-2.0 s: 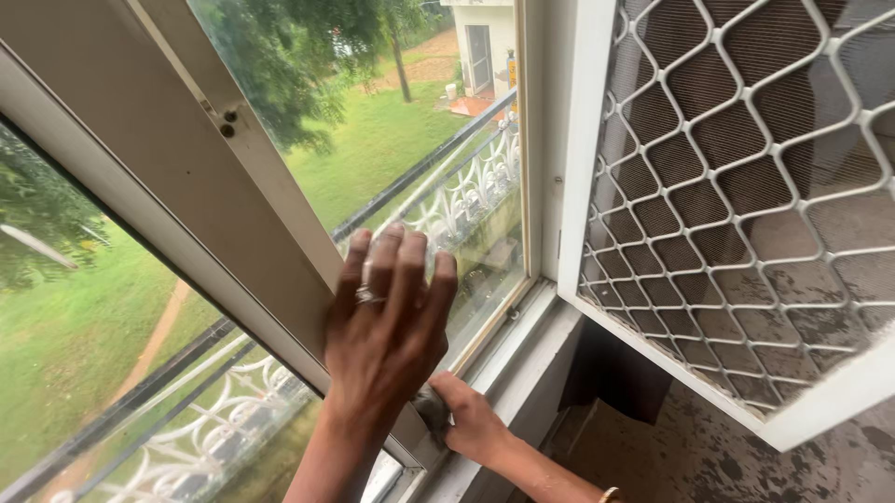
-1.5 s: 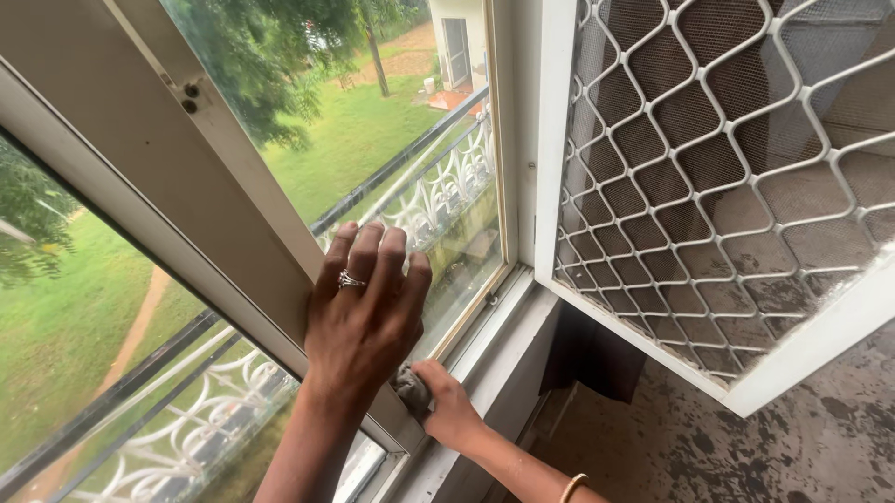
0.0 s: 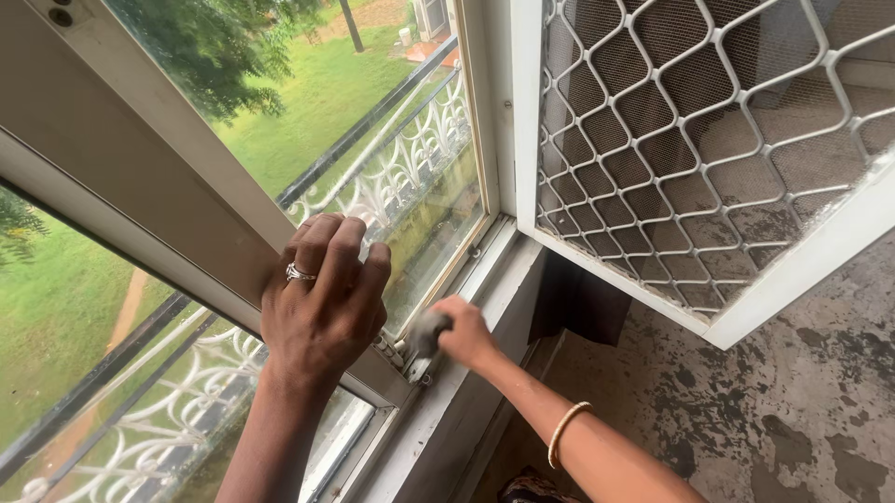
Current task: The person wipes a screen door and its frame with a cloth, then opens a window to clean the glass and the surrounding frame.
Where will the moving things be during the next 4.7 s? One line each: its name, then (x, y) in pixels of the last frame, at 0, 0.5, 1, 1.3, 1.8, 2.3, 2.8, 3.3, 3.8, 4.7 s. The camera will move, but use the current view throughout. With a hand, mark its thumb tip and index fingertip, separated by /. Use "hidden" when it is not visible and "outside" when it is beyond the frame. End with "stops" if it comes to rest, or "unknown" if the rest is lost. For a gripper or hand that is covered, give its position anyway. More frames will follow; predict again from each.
grey cleaning cloth: (425, 340) (412, 357) (405, 251) (421, 139) (397, 204) (436, 191) outside outside (466, 177) outside
left hand: (357, 258)/(374, 250) (355, 264)/(374, 248) (371, 264)/(369, 240) (343, 255)/(358, 233) (339, 216)/(346, 185) (312, 169)/(331, 147) (287, 150)/(325, 116) (243, 85)/(284, 38) (252, 93)/(284, 44) (284, 105)/(310, 57)
right hand: (436, 334)/(428, 323) (434, 353)/(423, 339) (360, 300)/(356, 258) (382, 153)/(392, 133) (366, 238)/(378, 215) (370, 201)/(387, 183) (313, 132)/(314, 100) outside (450, 129)/(472, 106) outside

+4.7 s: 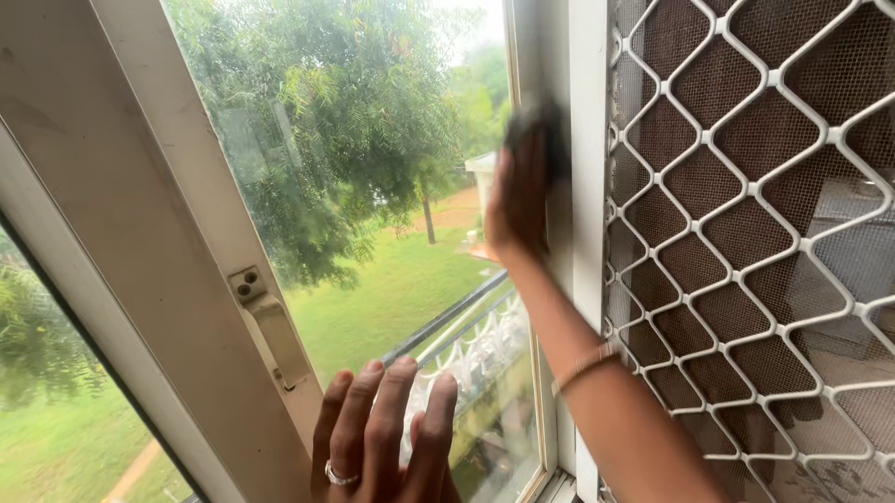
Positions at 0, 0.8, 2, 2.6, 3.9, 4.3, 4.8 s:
grey cleaning cloth: (534, 142) (556, 335) (559, 373) (561, 440) (560, 434) (552, 367) (535, 190)
left hand: (413, 413)/(444, 379) (422, 412)/(447, 386) (418, 420)/(443, 395) (424, 426)/(449, 396) (426, 426)/(451, 401) (417, 417)/(436, 378) (427, 399)/(416, 335)
right hand: (507, 153)/(525, 115) (525, 340)/(553, 317) (535, 395)/(552, 363) (542, 437)/(553, 413) (544, 457)/(562, 426) (528, 386)/(547, 359) (502, 217)/(527, 176)

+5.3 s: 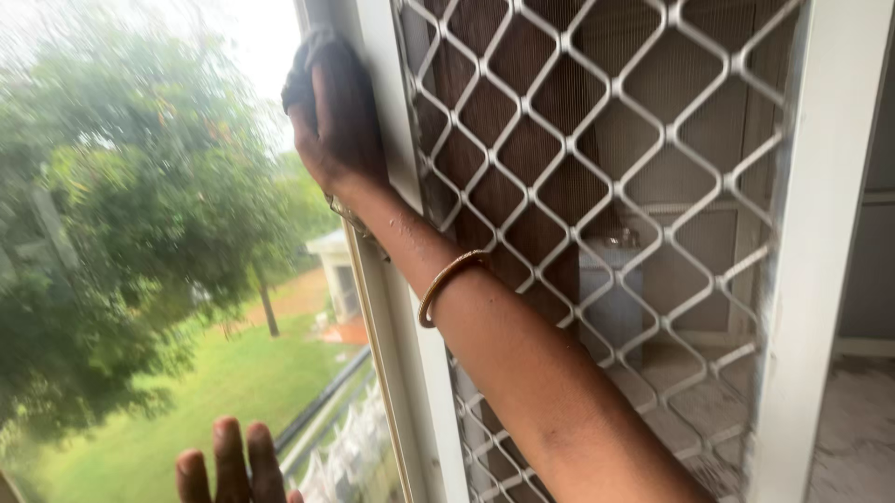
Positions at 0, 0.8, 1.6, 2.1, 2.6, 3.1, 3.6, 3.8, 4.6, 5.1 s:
grey cleaning cloth: (322, 73) (335, 113) outside outside outside outside outside outside outside outside
left hand: (293, 495)/(263, 436) (269, 113)/(230, 39) (71, 27)/outside outside outside outside outside outside unknown
right hand: (306, 94)/(315, 53) (333, 147)/(331, 99) (288, 8)/outside outside outside outside outside outside outside unknown

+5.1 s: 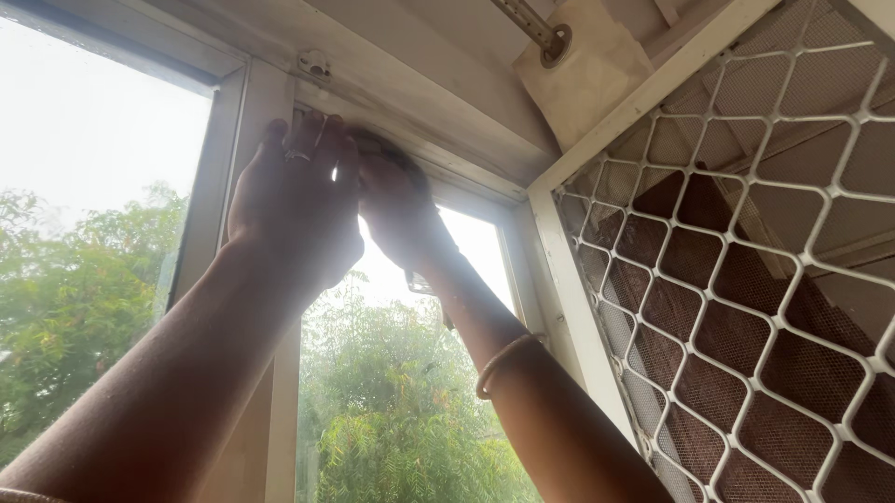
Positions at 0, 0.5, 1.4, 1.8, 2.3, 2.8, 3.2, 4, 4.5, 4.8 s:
grey cleaning cloth: (396, 168) (411, 182) (457, 184) (447, 169) (349, 131) (460, 172) (510, 196) (375, 146) (334, 139) (337, 179)
left hand: (344, 207)/(347, 127) (322, 191)/(318, 114) (329, 196)/(320, 115) (334, 190)/(332, 112) (322, 189)/(325, 94) (299, 187)/(320, 94) (318, 187)/(338, 107) (329, 173)/(301, 65) (341, 130)/(350, 119) (338, 145)/(339, 106)
right hand: (350, 180)/(338, 159) (387, 195)/(383, 165) (445, 178)/(446, 156) (427, 161)/(433, 153) (336, 124)/(329, 100) (460, 174)/(461, 155) (512, 182)/(525, 175) (358, 140)/(379, 111) (311, 131)/(311, 118) (323, 164)/(329, 156)

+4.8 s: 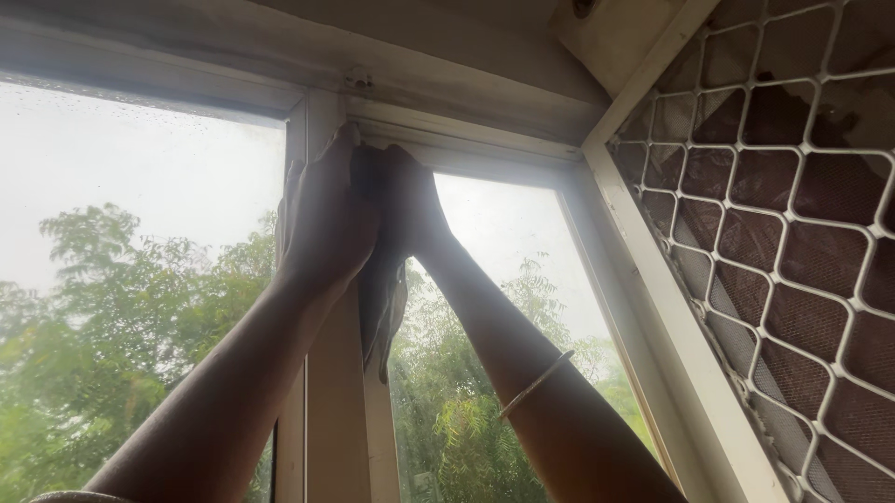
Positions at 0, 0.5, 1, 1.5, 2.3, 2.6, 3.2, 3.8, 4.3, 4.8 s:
grey cleaning cloth: (378, 196) (413, 168) (377, 223) (388, 271) (391, 456) (406, 368) outside outside outside outside
left hand: (366, 167)/(361, 129) (355, 205)/(337, 140) (357, 175)/(348, 148) (334, 211)/(331, 136) (339, 207)/(347, 152) (346, 201)/(353, 149) (402, 305)/(389, 259) (435, 401)/(418, 356) (427, 428)/(406, 363) (422, 420)/(405, 352)
right hand: (362, 184)/(366, 175) (431, 128)/(412, 126) (353, 199)/(356, 191) (358, 235)/(355, 210) outside/(372, 498) (379, 399)/(374, 347) outside outside outside outside/(419, 493)

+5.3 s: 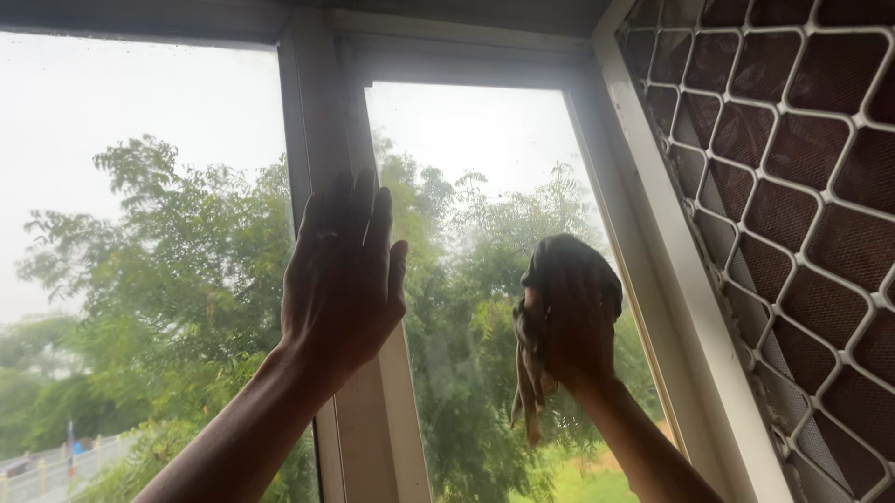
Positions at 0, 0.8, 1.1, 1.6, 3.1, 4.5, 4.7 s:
grey cleaning cloth: (566, 286) (419, 145) (493, 121) (408, 93) (575, 252) (500, 335) (552, 246)
left hand: (398, 242)/(372, 177) (407, 223)/(378, 172) (419, 208)/(373, 160) (397, 196)/(383, 129) (399, 199)/(366, 145) (431, 238)/(390, 172) (437, 245)/(397, 179)
right hand: (531, 296)/(534, 270) (401, 164)/(392, 142) (467, 128)/(474, 106) (392, 99)/(395, 94) (496, 280)/(489, 268) (481, 373)/(465, 333) (529, 269)/(526, 255)

